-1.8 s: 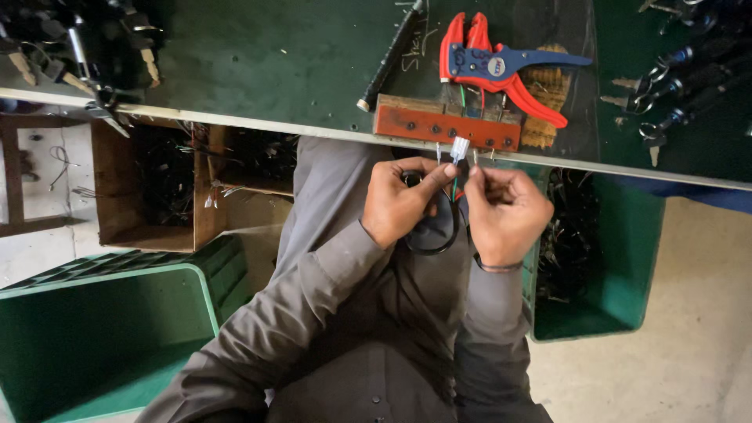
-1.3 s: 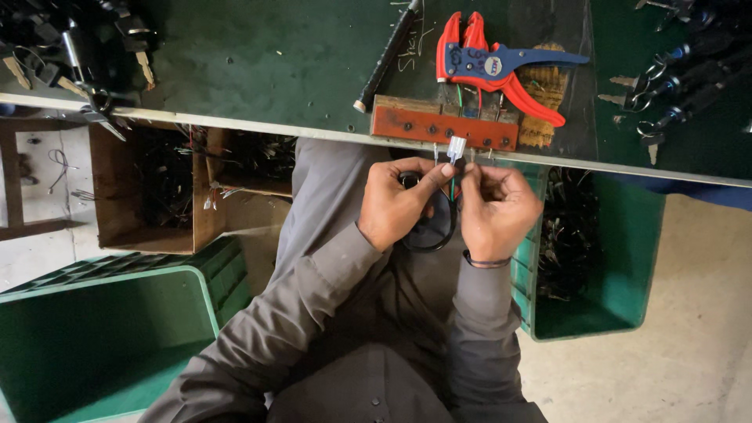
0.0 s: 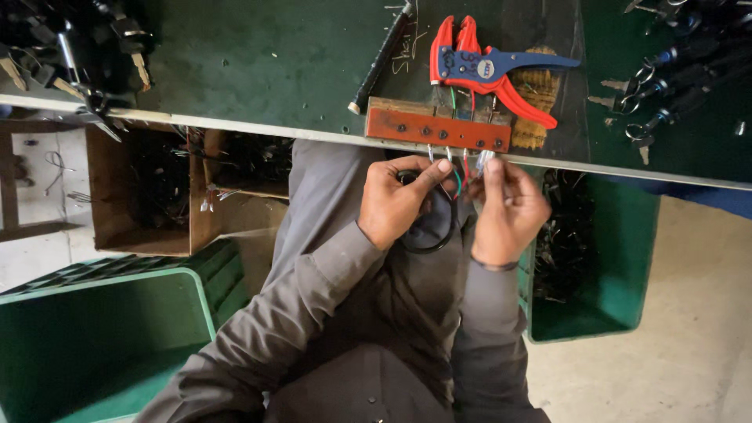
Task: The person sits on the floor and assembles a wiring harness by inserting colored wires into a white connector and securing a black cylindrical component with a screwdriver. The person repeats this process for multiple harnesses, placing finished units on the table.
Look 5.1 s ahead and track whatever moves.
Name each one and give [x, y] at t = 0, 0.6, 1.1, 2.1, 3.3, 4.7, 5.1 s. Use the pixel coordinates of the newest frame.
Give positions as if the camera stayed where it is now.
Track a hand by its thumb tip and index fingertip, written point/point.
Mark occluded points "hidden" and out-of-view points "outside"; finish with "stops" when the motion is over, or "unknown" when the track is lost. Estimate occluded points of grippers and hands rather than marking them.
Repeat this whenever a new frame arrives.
black ignition switch with keys and wire harness: [430, 206] [432, 205] [445, 227] [444, 234] [447, 235] [496, 218] [636, 30]
left hand: [444, 167]/[445, 184] [433, 228]/[426, 182] [458, 250]/[452, 221] [452, 260]/[458, 223] [442, 254]/[468, 225] [175, 39]/[253, 72] outside
right hand: [491, 169]/[489, 162] [452, 166]/[449, 168] [504, 178]/[462, 193] [484, 242]/[492, 225] [486, 260]/[495, 254] [521, 264]/[506, 279] [641, 195]/[681, 161]

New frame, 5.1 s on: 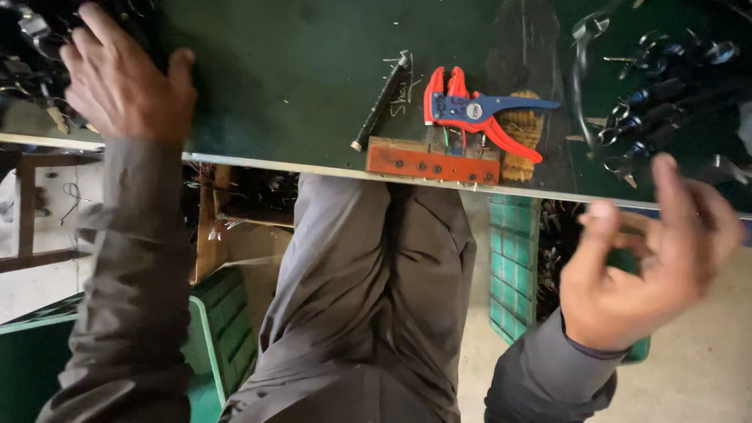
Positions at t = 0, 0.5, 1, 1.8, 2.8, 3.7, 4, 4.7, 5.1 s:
black ignition switch with keys and wire harness: hidden [423, 280] [396, 253] [402, 268] [406, 259] [413, 232] [413, 235] [419, 243] [421, 242]
left hand: [151, 49]/[99, 15] [409, 304]/[428, 268] [432, 257]/[433, 245] [423, 260]/[434, 247] [423, 244]/[425, 241] [415, 200]/[414, 198] [414, 195]/[413, 194] [427, 200]/[428, 215] [426, 200]/[427, 216]
right hand: [600, 229]/[631, 197] [584, 266]/[536, 239] [416, 287]/[420, 301] [439, 272]/[438, 264] [433, 247]/[432, 241] [435, 197]/[443, 203] [440, 198]/[443, 194] [449, 205]/[454, 207] [452, 200]/[457, 201]

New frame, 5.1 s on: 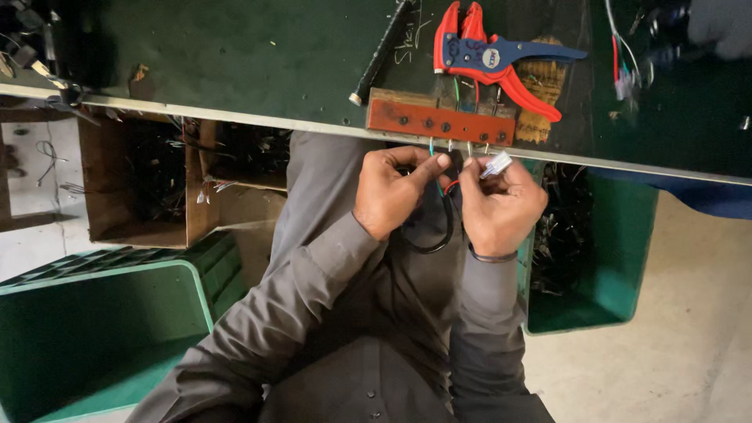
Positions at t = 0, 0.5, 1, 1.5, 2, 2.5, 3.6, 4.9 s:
black ignition switch with keys and wire harness: [435, 206] [435, 203] [435, 204] [435, 203] [431, 197] [439, 217] [459, 227] [449, 221]
left hand: [442, 160]/[443, 178] [439, 159]/[439, 175] [442, 159]/[441, 176] [442, 156]/[441, 173] [443, 175]/[435, 158] [452, 245]/[467, 171] [458, 251]/[464, 218] [441, 239]/[459, 203]
right hand: [470, 161]/[475, 162] [478, 162]/[474, 163] [478, 152]/[458, 167] [471, 166]/[454, 184] [454, 161]/[449, 162] [477, 220]/[472, 207] [481, 233]/[485, 207] [471, 231]/[481, 240]

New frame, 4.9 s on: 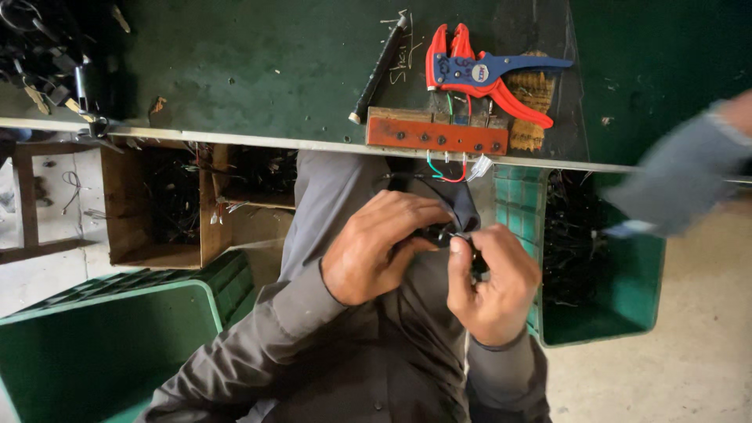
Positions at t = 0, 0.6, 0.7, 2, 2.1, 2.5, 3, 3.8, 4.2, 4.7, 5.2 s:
black ignition switch with keys and wire harness: [437, 233] [428, 228] [426, 232] [434, 253] [417, 268] [135, 248] hidden hidden hidden hidden hidden
black ignition switch with keys and wire harness: hidden hidden hidden hidden hidden hidden hidden hidden [385, 253] [404, 241] [404, 243]
left hand: [429, 251]/[444, 216] [418, 242]/[429, 210] [420, 244]/[431, 213] [407, 262]/[432, 231] [401, 285]/[407, 243] [146, 240]/[120, 226] [78, 122]/[72, 97] [268, 194]/[288, 144] [385, 268]/[384, 214] [432, 249]/[440, 231] [429, 241]/[427, 224]
right hand: [460, 242]/[470, 251] [488, 249]/[488, 256] [470, 247]/[476, 254] [474, 238]/[451, 261] [504, 229]/[466, 248] [474, 246]/[457, 258] [455, 256]/[446, 265] [479, 244]/[470, 248] [551, 239]/[521, 234] [440, 257]/[430, 253] [437, 247]/[439, 245]

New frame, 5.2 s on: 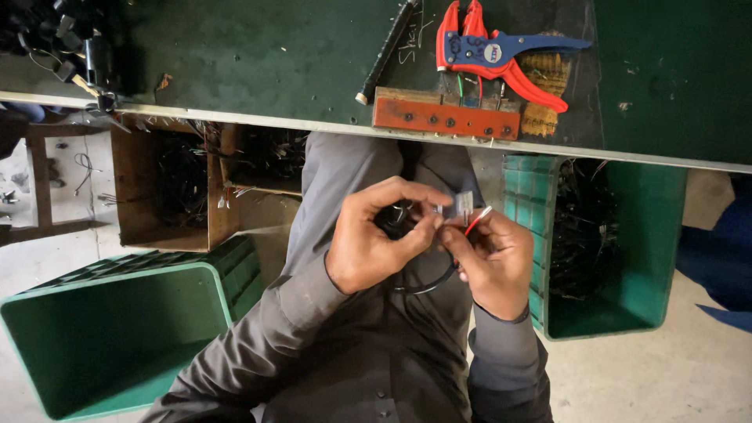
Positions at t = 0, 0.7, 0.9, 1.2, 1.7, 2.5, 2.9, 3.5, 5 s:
black ignition switch with keys and wire harness: [414, 226] [413, 223] [413, 219] [412, 216] [418, 209] [427, 202] [431, 204] [434, 196] [439, 165]
left hand: [440, 223]/[439, 206] [444, 220]/[439, 210] [445, 212]/[437, 205] [443, 215]/[439, 210] [443, 191]/[441, 184] [454, 190]/[449, 183] [440, 172]/[442, 167] [441, 161]/[443, 160] [466, 147]/[456, 137]
right hand: [447, 231]/[449, 228] [446, 224]/[450, 220] [450, 223]/[456, 217] [453, 215]/[457, 209] [451, 201]/[453, 201] [451, 198]/[452, 191] [464, 178]/[465, 182] [457, 162]/[470, 169] [471, 156]/[471, 154]

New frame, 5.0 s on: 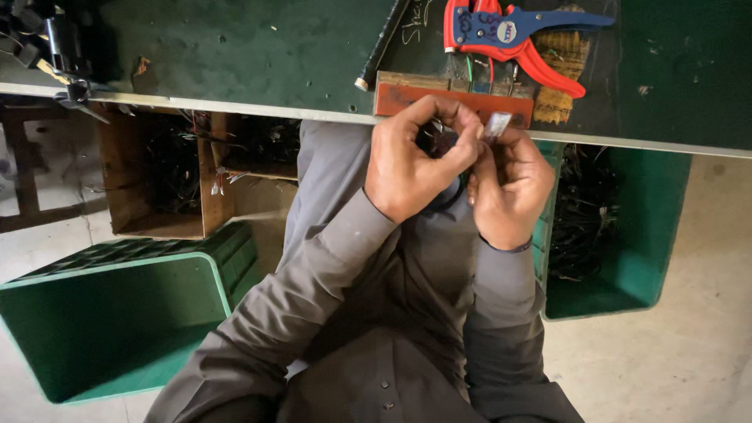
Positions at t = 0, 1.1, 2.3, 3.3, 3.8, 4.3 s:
black ignition switch with keys and wire harness: [444, 153] [444, 187] [437, 178] [457, 215] [450, 240] [446, 201]
left hand: [474, 133]/[463, 122] [457, 147]/[452, 164] [452, 155]/[436, 141] [456, 246]/[469, 202] [443, 255]/[459, 239] [438, 218]/[457, 194]
right hand: [478, 142]/[478, 140] [493, 141]/[497, 144] [458, 150]/[449, 154] [483, 228]/[487, 211] [462, 248]/[470, 235] [606, 271]/[592, 263]

